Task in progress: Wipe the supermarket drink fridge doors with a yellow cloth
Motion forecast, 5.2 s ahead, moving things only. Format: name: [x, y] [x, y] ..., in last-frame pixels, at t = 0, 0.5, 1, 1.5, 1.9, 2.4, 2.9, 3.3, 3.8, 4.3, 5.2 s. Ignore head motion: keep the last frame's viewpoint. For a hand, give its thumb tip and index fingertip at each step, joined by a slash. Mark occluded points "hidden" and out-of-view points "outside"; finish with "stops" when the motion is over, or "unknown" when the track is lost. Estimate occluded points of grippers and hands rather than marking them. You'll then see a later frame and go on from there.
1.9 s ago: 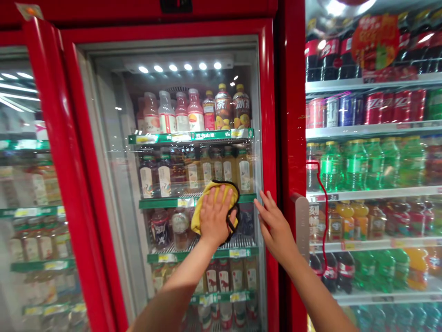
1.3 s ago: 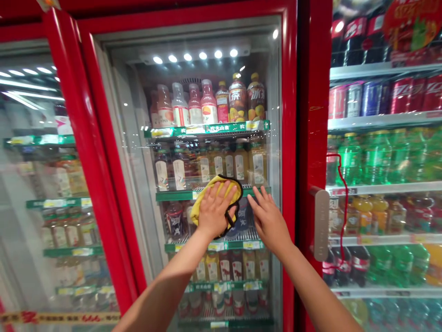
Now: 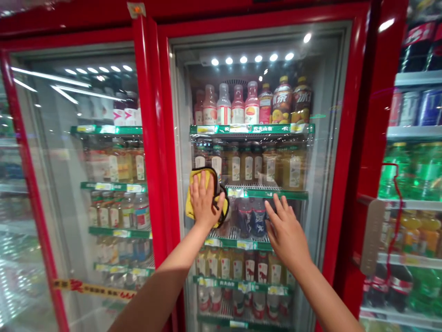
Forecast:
yellow cloth with black trim: [207, 196] [192, 196] [188, 191] [167, 185] [162, 184] [170, 178] [182, 173] [208, 172] [230, 170] [222, 174] [257, 163]
left hand: [223, 194]/[214, 175] [207, 191]/[199, 174] [205, 189]/[195, 170] [179, 188]/[183, 168] [179, 180]/[172, 161] [190, 179]/[182, 159] [199, 168]/[195, 150] [224, 181]/[229, 161] [252, 172]/[248, 150] [198, 156]/[219, 144] [223, 178]/[229, 160]
right hand: [271, 221]/[263, 202] [257, 225]/[251, 207] [243, 228]/[237, 211] [229, 230]/[221, 212] [232, 227]/[225, 212] [234, 213]/[226, 200] [250, 210]/[241, 197] [260, 205]/[251, 191] [263, 190]/[255, 176] [223, 171]/[222, 153] [241, 172]/[235, 157]

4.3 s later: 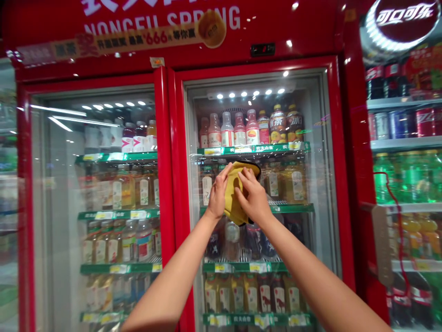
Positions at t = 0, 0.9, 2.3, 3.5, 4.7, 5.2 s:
yellow cloth with black trim: [238, 191] [267, 179] [309, 179] [336, 177] [318, 153] [314, 153]
left hand: [216, 176]/[231, 164] [237, 195]/[242, 178] [279, 191]/[286, 174] unknown
right hand: [237, 188]/[235, 172] [253, 188]/[246, 174] [297, 190]/[290, 176] [323, 180]/[324, 162] [308, 160]/[302, 148] [303, 161]/[295, 149]

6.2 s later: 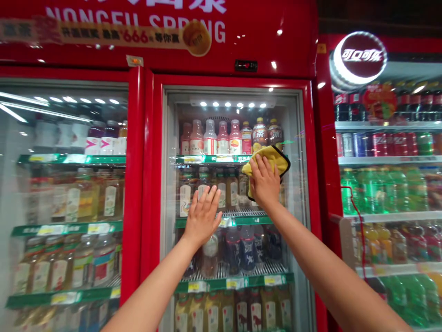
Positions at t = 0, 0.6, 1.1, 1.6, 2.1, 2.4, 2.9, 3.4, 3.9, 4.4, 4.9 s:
yellow cloth with black trim: [266, 169] [243, 173] [225, 174] [216, 172] [197, 175] [183, 182] [175, 188] [162, 166] [160, 168] [178, 193] [186, 173]
left hand: [222, 212]/[221, 191] [206, 215]/[205, 195] [194, 222]/[192, 201] [176, 226]/[174, 204] [165, 230]/[160, 209] [159, 235]/[154, 213] [158, 235]/[150, 213] [154, 241]/[149, 218] [151, 238]/[144, 216] [154, 232]/[145, 211] [163, 204]/[153, 181]
right hand: [251, 176]/[249, 160] [229, 183]/[228, 166] [210, 181]/[206, 165] [200, 183]/[196, 165] [188, 186]/[182, 173] [174, 192]/[165, 183] [169, 199]/[159, 193] [153, 177]/[144, 170] [149, 179]/[143, 171] [166, 205]/[160, 190] [174, 182]/[167, 167]

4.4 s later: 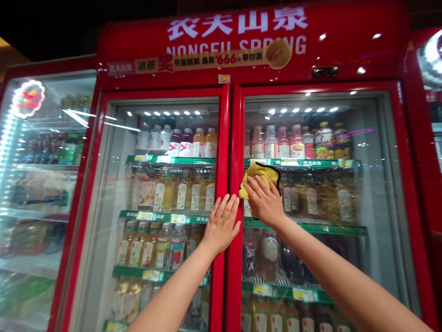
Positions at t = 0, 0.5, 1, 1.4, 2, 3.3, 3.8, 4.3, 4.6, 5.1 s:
yellow cloth with black trim: [260, 186] [267, 168] [276, 167] [300, 164] [304, 171] [367, 169] [383, 170] [398, 168] [399, 160] [400, 150]
left hand: [240, 220]/[239, 199] [247, 195]/[244, 173] [256, 189]/[253, 168] [257, 189]/[258, 168] [268, 189]/[270, 168] [312, 179]/[320, 160] [318, 182]/[321, 159] [319, 182]/[326, 158] stops
right hand: [248, 196]/[243, 182] [255, 176]/[249, 162] [262, 174]/[256, 161] [282, 169]/[280, 154] [291, 178]/[285, 163] [346, 172]/[345, 157] [360, 171]/[363, 155] [380, 170]/[381, 154] [389, 163]/[383, 147] [390, 149]/[390, 136]

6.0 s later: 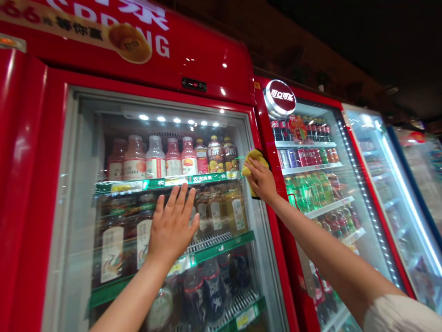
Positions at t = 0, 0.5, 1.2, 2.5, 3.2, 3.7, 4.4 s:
yellow cloth with black trim: [256, 171] [245, 170] [228, 155] [192, 186] [176, 170] [163, 175] [93, 183]
left hand: [199, 215]/[196, 190] [199, 216]/[195, 190] [198, 217]/[194, 192] [131, 242]/[121, 212] [128, 248]/[125, 214] [80, 265]/[70, 229] [59, 289]/[51, 251]
right hand: [249, 175]/[243, 164] [238, 179]/[232, 164] [216, 161]/[213, 146] [182, 197]/[169, 183] [160, 181]/[153, 162] [148, 187]/[138, 169] [74, 202]/[50, 187]

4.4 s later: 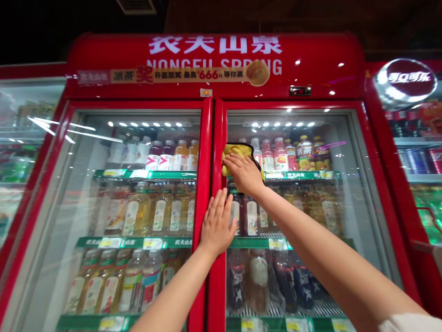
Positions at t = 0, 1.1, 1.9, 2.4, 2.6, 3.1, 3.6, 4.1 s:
yellow cloth with black trim: [240, 161] [229, 156] [237, 156] [247, 163] [276, 148] [295, 146] [329, 145] [348, 147]
left hand: [233, 217]/[232, 195] [233, 218]/[230, 197] [233, 217]/[230, 196] [235, 213]/[233, 191] [240, 209]/[240, 188] [266, 203]/[269, 182] [287, 199]/[293, 178] [301, 193]/[306, 173]
right hand: [232, 172]/[222, 162] [228, 167]/[213, 161] [228, 167]/[219, 152] [237, 173]/[230, 158] [261, 159]/[260, 142] [281, 156]/[278, 140] [312, 153]/[311, 137] [331, 154]/[330, 138]

